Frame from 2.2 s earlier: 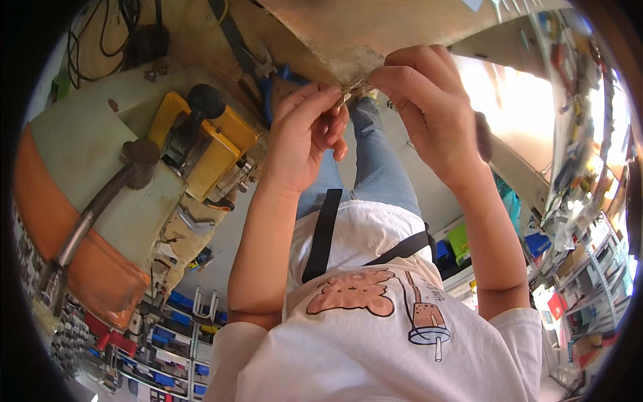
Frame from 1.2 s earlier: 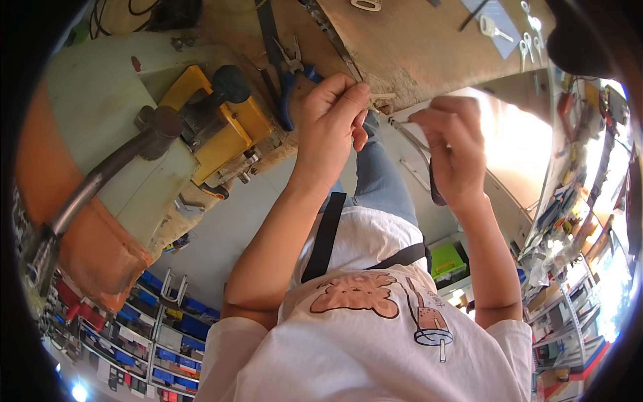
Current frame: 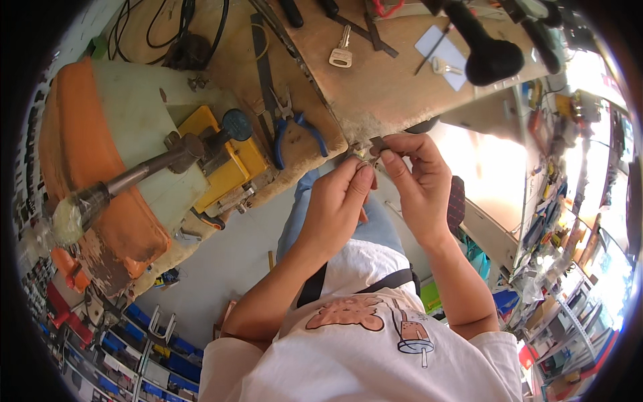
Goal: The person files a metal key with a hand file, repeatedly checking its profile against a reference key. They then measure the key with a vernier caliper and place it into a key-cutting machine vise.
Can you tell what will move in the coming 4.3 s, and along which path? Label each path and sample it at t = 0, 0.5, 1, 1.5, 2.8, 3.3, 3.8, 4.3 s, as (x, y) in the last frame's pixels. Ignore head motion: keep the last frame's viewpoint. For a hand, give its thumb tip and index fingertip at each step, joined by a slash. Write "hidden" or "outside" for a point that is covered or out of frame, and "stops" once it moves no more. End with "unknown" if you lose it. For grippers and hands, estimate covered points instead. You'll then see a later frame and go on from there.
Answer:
brass key: (365, 157) (355, 139) (357, 133) (361, 133) (313, 151) (350, 171) (217, 245) (202, 269)
small flat file without handle: (382, 146) (373, 142) (394, 122) (392, 124) (373, 34) (407, 68) stops
large file with black and orange handle: (209, 219) (209, 219) (209, 219) (209, 219) (209, 219) (209, 219) (209, 219) (185, 171)
left hand: (369, 164)/(372, 189) (361, 139)/(357, 163) (357, 138)/(361, 161) (360, 138)/(362, 161) (311, 164)/(315, 144) (347, 194)/(347, 181) (223, 254)/(227, 250) (205, 276)/(209, 267)
right hand: (385, 155)/(387, 147) (377, 150)/(376, 140) (395, 131)/(398, 123) (394, 130)/(395, 123) (390, 38)/(400, 29) (360, 179)/(359, 165) (250, 256)/(242, 240) (196, 198)/(186, 178)

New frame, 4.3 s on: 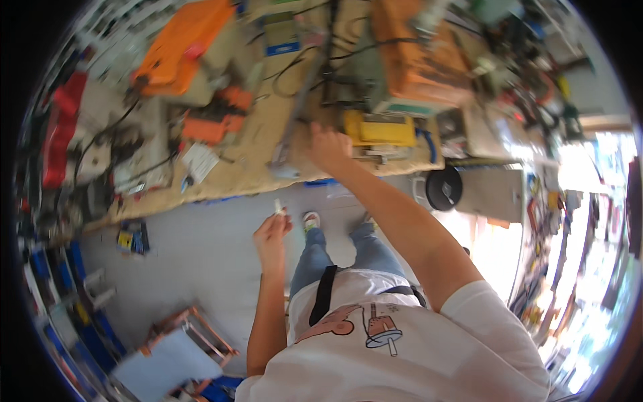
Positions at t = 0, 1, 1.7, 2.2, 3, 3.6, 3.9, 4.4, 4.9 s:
brass key: (278, 208) (455, 143) (458, 142) (461, 145) (465, 148) (466, 147) (465, 149) stops
large file with black and orange handle: (323, 119) (461, 177) (463, 151) (468, 163) (475, 169) (473, 173) (465, 187) (476, 188) (473, 183)
left hand: (279, 214)/(285, 211) (456, 143)/(451, 153) (459, 143)/(452, 151) (457, 146)/(453, 143) (463, 151)/(461, 162) (463, 147)/(461, 158) (464, 147)/(461, 158) (463, 146)/(461, 155) (463, 151)/(463, 161)
right hand: (314, 145)/(315, 127) (462, 209)/(468, 189) (465, 181)/(469, 159) (471, 191)/(475, 171) (474, 195)/(477, 179) (471, 199)/(477, 179) (465, 213)/(471, 193) (474, 213)/(480, 195) (470, 213)/(477, 193)

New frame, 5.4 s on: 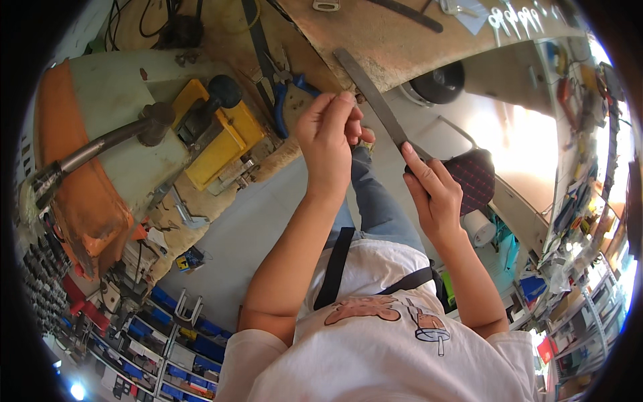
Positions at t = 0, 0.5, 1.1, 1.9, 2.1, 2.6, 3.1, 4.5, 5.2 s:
brass key: (351, 90) (350, 87) (362, 84) (365, 82) (366, 82) (366, 86) (374, 87) (388, 140) (366, 119)
large file with black and orange handle: (393, 128) (386, 115) (406, 160) (405, 168) (400, 174) (393, 178) (423, 153) (415, 124) (416, 87)
left hand: (343, 90)/(354, 110) (341, 85)/(352, 112) (354, 89)/(369, 115) (356, 90)/(371, 114) (358, 90)/(370, 115) (359, 93)/(370, 121) (367, 93)/(379, 120) (384, 149)/(378, 144) (371, 130)/(372, 132)
right hand: (406, 176)/(404, 145) (397, 167)/(395, 133) (405, 211)/(412, 181) (401, 216)/(408, 189) (399, 226)/(405, 196) (385, 228)/(392, 201) (407, 205)/(422, 177) (413, 172)/(407, 131) (420, 136)/(403, 107)

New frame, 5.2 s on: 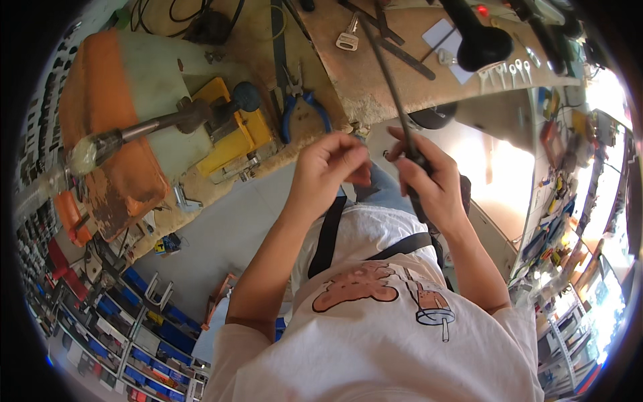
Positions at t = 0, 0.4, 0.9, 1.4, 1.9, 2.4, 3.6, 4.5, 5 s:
brass key: (360, 142) (353, 124) (357, 116) (357, 119) (357, 113) (377, 166) (360, 124) stops
large file with black and orange handle: (404, 123) (384, 165) (378, 165) (382, 159) (377, 157) (419, 142) (376, 160) (386, 167) (380, 146)
left hand: (362, 151)/(363, 152) (346, 123)/(347, 128) (354, 121)/(350, 137) (351, 120)/(353, 134) (353, 118)/(352, 131) (365, 163)/(366, 183) (354, 124)/(362, 144) stops
right hand: (400, 162)/(391, 137) (393, 196)/(388, 168) (384, 197)/(382, 171) (389, 196)/(390, 168) (379, 186)/(382, 157) (390, 181)/(392, 165) (380, 193)/(384, 164) (391, 204)/(393, 176) (385, 184)/(385, 158)

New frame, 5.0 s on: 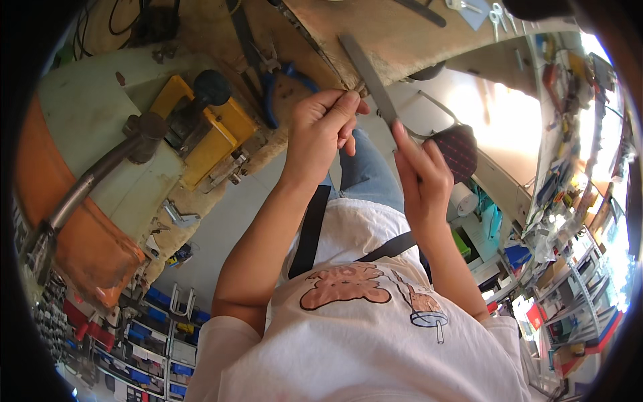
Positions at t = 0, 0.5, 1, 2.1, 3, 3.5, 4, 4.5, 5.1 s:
brass key: (359, 88) (358, 90) (351, 93) (270, 102) hidden hidden hidden hidden hidden
large file with black and orange handle: (389, 113) (394, 112) (383, 107) outside outside stops
reference key with red loop: hidden hidden hidden outside outside hidden (611, 210) (620, 199) (616, 160)
left hand: (356, 89)/(368, 110) (343, 90)/(359, 109) (337, 85)/(358, 111) (256, 118)/(288, 111) unknown
right hand: (401, 155)/(397, 125) (403, 151)/(400, 122) (402, 144)/(397, 114) outside unknown

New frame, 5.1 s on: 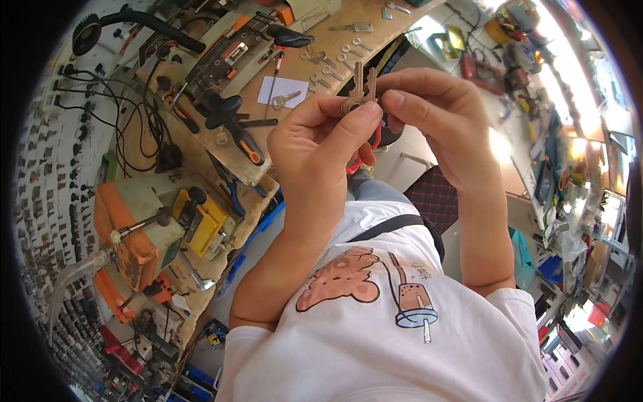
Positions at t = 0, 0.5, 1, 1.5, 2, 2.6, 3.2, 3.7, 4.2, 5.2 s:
brass key: (358, 85) (379, 93) (383, 87) (389, 90) (355, 101) (268, 154) (237, 171) (253, 186) (254, 181) (260, 181)
large file with black and orange handle: (226, 119) (226, 119) (226, 119) (226, 119) (226, 119) (226, 119) (226, 119) (226, 119) (230, 121) (288, 190)
reference key with red loop: (371, 98) (387, 105) (395, 104) (401, 103) (366, 115) (285, 110) (274, 106) (284, 98) stops
left hand: (369, 105)/(365, 109) (384, 107)/(384, 111) (384, 96)/(387, 104) (391, 98)/(393, 106) (350, 114)/(355, 117) (264, 165)/(271, 162) (236, 179)/(243, 176) (259, 195)/(246, 185) (253, 187)/(250, 185) (261, 183)/(255, 186)
right hand: (390, 94)/(370, 85) (398, 94)/(385, 91) (407, 88)/(395, 87) (414, 95)/(402, 93) (370, 106)/(370, 102) (274, 98)/(274, 97) (275, 122)/(273, 112) (251, 174)/(257, 175) (236, 138)/(238, 102) (319, 222)/(299, 206)

